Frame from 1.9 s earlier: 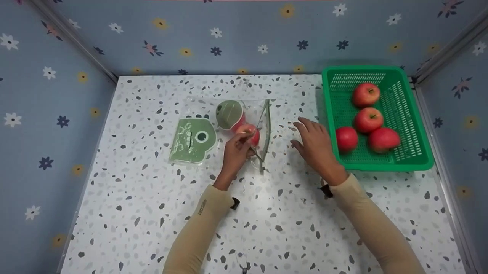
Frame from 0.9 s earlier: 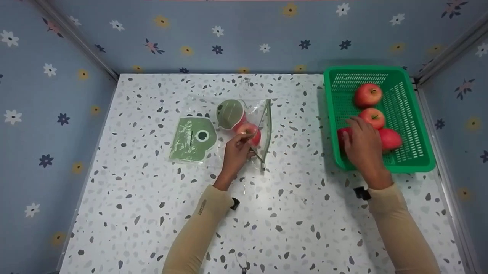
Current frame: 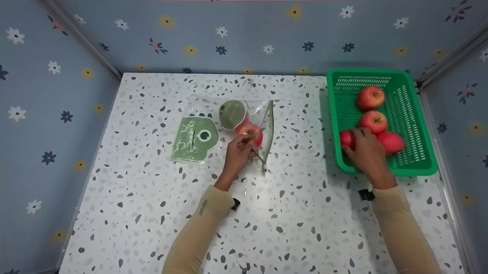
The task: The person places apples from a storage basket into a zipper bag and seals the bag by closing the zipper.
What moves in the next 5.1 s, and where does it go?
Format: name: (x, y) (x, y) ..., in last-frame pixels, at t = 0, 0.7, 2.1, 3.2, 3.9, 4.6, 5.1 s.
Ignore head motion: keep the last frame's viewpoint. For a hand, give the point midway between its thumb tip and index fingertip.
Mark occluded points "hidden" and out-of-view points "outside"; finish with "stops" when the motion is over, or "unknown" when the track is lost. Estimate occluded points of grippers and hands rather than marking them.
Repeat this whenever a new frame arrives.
red apple: (350, 141) (351, 142) (353, 139) (343, 128) (317, 133) (290, 140) (277, 141)
right hand: (343, 135) (344, 139) (347, 134) (338, 123) (312, 129) (282, 136) (269, 137)

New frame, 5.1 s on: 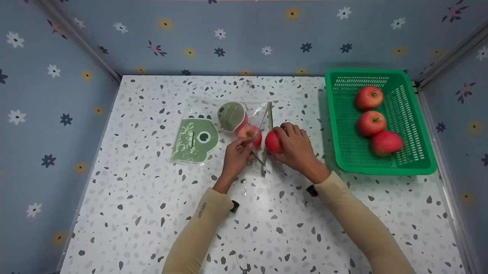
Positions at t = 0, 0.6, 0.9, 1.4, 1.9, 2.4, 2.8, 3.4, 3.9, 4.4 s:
red apple: (276, 142) (268, 143) (266, 143) (265, 142) (265, 142) (264, 142) (258, 141) (251, 139) stops
red-yellow apple: (249, 136) (247, 135) (245, 135) (243, 135) (241, 136) (239, 136) (232, 136) (227, 136) stops
red apple: (236, 121) (236, 121) hidden hidden hidden hidden (225, 114) (221, 113) stops
right hand: (268, 138) (261, 138) (259, 138) (256, 137) (259, 138) (257, 138) (254, 137) (252, 135) (251, 136) (265, 134)

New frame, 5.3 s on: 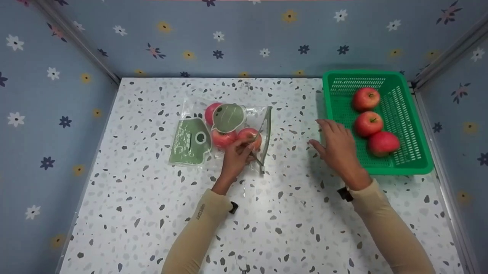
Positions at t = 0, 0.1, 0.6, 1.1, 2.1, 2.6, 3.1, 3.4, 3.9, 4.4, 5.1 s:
red apple: (384, 144) (384, 144) (384, 144) (384, 144) (382, 143) (381, 143) (381, 145) (380, 144) (376, 136) (366, 130) (348, 126)
right hand: (309, 127) (313, 127) (340, 130) (362, 133) (376, 138) (375, 139) (376, 141) (375, 139) (371, 133) (362, 128) (343, 124)

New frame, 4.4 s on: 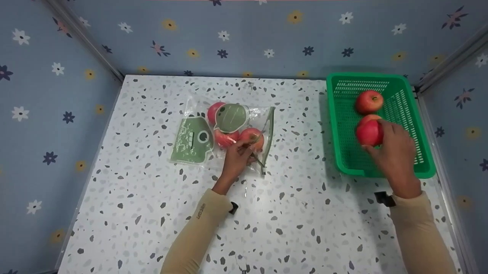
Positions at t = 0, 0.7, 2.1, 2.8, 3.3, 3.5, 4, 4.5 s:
red apple: (370, 133) (352, 129) (300, 136) (281, 143) (277, 144) (276, 144) (273, 144) (269, 144)
right hand: (366, 131) (347, 126) (294, 135) (275, 142) (271, 142) (270, 142) (268, 141) (264, 142)

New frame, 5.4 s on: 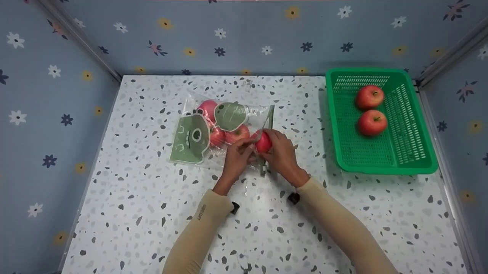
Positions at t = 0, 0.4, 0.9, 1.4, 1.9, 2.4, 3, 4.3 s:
red apple: (263, 142) (259, 139) (255, 137) (251, 135) (253, 136) stops
right hand: (256, 138) (255, 136) (253, 134) (250, 131) (253, 133) (257, 137) (277, 139) (348, 126)

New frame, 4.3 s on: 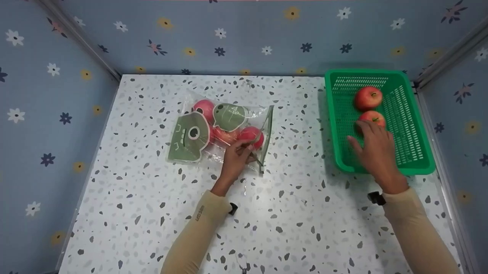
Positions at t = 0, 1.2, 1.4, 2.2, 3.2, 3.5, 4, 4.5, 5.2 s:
red-yellow apple: (371, 123) (370, 124) (370, 124) (369, 124) (369, 124) (368, 126) (369, 124) (363, 127) (342, 124)
right hand: (346, 127) (368, 118) (368, 119) (367, 120) (363, 120) (361, 121) (362, 121) (358, 124) (336, 123)

